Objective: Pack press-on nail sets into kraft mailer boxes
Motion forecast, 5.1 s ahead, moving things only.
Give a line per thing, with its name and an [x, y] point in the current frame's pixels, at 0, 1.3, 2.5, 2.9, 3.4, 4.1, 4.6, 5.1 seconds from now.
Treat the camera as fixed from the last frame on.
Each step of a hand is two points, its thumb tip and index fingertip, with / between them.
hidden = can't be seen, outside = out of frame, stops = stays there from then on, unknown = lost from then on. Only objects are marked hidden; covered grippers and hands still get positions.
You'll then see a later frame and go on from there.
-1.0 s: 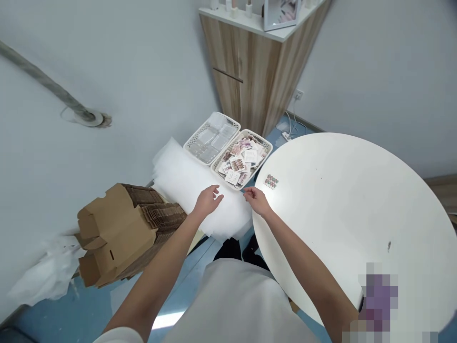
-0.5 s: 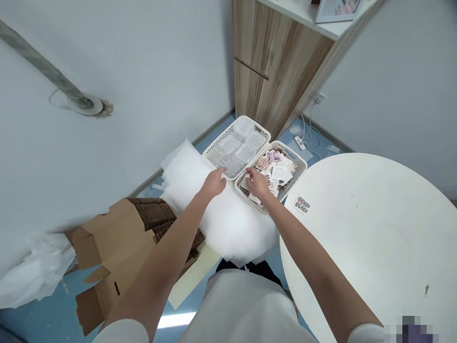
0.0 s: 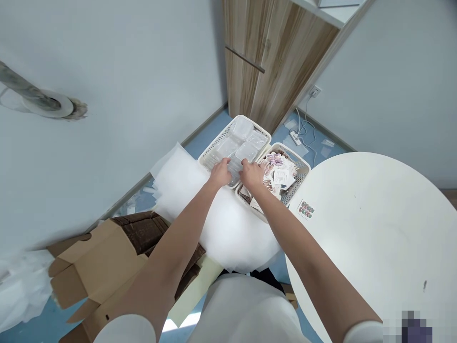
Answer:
clear plastic hinged case: [234, 168] outside outside outside outside outside outside outside
left hand: [226, 174]/[230, 161] [362, 321]/[351, 289] outside/[403, 325] outside outside/[405, 333] outside outside outside
right hand: [242, 172]/[243, 166] [396, 329]/[388, 316] outside outside outside outside outside outside

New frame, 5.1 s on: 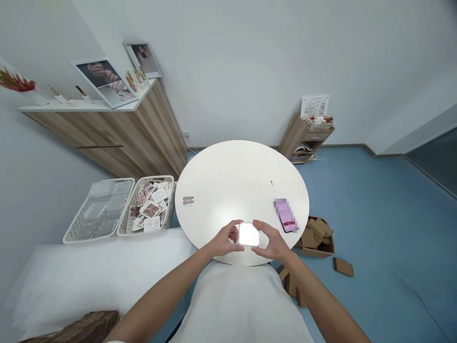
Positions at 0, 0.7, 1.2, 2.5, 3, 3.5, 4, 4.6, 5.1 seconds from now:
clear plastic hinged case: [248, 234] [249, 226] [245, 220] [247, 221] [246, 216] stops
left hand: [244, 251]/[244, 224] [241, 231]/[241, 224] [238, 229]/[238, 227] [240, 229]/[240, 225] [242, 231]/[239, 222] [214, 245]/[212, 240] [180, 213]/[183, 206] [184, 207]/[186, 198] [184, 208]/[187, 197]
right hand: [255, 249]/[253, 224] [255, 238]/[254, 216] [254, 213]/[248, 215] [255, 225]/[251, 224] [256, 225]/[255, 221] [250, 231]/[247, 222] [209, 216]/[206, 211] [196, 207]/[196, 196] [198, 209]/[197, 197]

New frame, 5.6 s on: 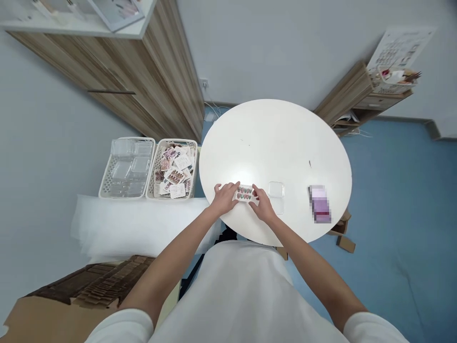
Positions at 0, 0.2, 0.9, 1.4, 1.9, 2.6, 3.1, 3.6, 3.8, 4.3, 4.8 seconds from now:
clear plastic hinged case: [276, 196] [276, 196] [276, 196] [276, 196] [276, 196] [276, 196] [280, 200] [295, 205] [295, 209] [300, 213] [299, 215]
press-on nail set card: [244, 193] [264, 205] [278, 209] [275, 205] [276, 204] [275, 204] [280, 207] [294, 214] [295, 218] [299, 223] [297, 228]
left hand: [237, 201]/[241, 184] [256, 213]/[260, 195] [273, 218]/[274, 202] [271, 213]/[271, 198] [269, 212]/[271, 198] [266, 208]/[263, 200] [274, 209]/[274, 204] [288, 214]/[283, 209] [289, 217]/[283, 212] [292, 223]/[285, 214] [288, 227]/[284, 218]
right hand: [251, 202]/[252, 184] [270, 215]/[272, 196] [284, 218]/[283, 202] [281, 213]/[280, 198] [282, 213]/[280, 199] [288, 211]/[285, 200] [290, 212]/[286, 201] [306, 219]/[302, 206] [309, 216]/[303, 207] [316, 212]/[303, 203] [315, 217]/[309, 207]

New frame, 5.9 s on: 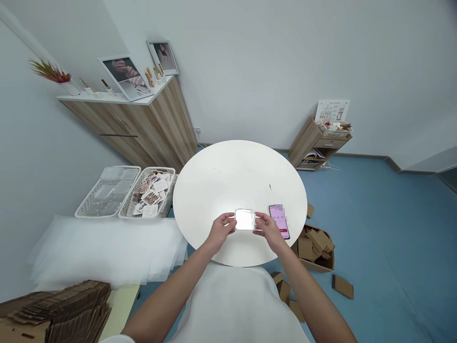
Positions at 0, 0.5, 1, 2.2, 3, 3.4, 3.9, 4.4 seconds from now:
clear plastic hinged case: [245, 220] [250, 218] [249, 214] [199, 207] [184, 200] stops
press-on nail set card: hidden [250, 219] [249, 215] [199, 208] hidden hidden [184, 200] [184, 200]
left hand: [237, 221]/[235, 215] [242, 222]/[240, 219] [242, 219]/[238, 212] [194, 216]/[192, 205] [180, 208]/[182, 203] [181, 209]/[181, 203] [180, 221]/[179, 216] [173, 237]/[172, 232]
right hand: [257, 219]/[255, 214] [259, 218]/[259, 215] [260, 221]/[260, 207] [205, 215]/[203, 205] [191, 209]/[189, 200] [189, 212]/[189, 200] [192, 219]/[191, 208] [184, 235]/[180, 233]

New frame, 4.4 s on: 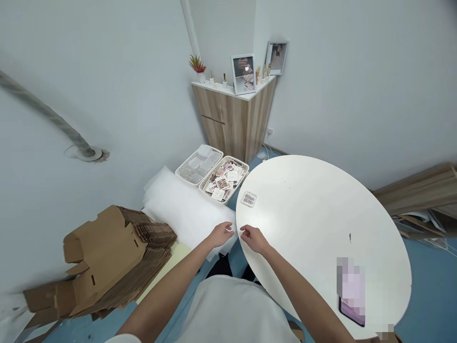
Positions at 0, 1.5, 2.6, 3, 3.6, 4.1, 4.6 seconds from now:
white foam wrapping sheet: hidden [185, 208] [200, 206] [228, 204] [291, 234] [294, 233] [296, 235]
left hand: [234, 232]/[232, 225] [200, 214]/[204, 212] [198, 212]/[185, 208] [225, 217]/[215, 202] [275, 238]/[280, 221] [276, 253]/[279, 238] [276, 259]/[281, 244]
right hand: [243, 236]/[240, 231] [207, 211]/[207, 211] [223, 206]/[222, 201] [252, 216]/[249, 207] [309, 278]/[310, 262] [306, 280]/[305, 262] [301, 279]/[302, 262]

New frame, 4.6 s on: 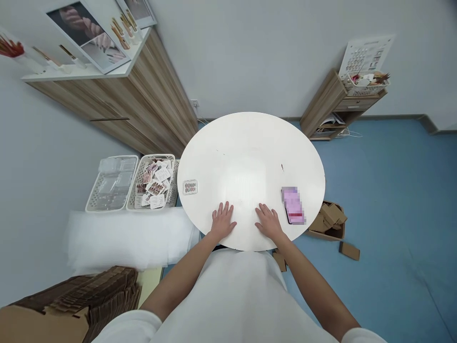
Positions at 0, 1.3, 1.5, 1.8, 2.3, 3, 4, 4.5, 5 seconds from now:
clear plastic hinged case: [190, 187] [193, 187] [199, 186] [230, 193] [247, 206] [246, 209] stops
press-on nail set card: [190, 188] [191, 188] [198, 186] [229, 194] hidden hidden hidden hidden hidden
left hand: [234, 222]/[234, 207] [186, 197]/[183, 188] [191, 195]/[190, 186] [218, 203]/[220, 191] [239, 216]/[241, 205] [241, 235]/[241, 228] [231, 218]/[232, 216] [242, 232]/[248, 219] [238, 226]/[243, 217]
right hand: [258, 223]/[255, 210] [198, 202]/[197, 189] [205, 200]/[205, 187] [236, 208]/[236, 197] [258, 223]/[254, 212] [256, 239]/[255, 230] [260, 216]/[258, 216] [261, 212]/[260, 206] [249, 225]/[246, 217]

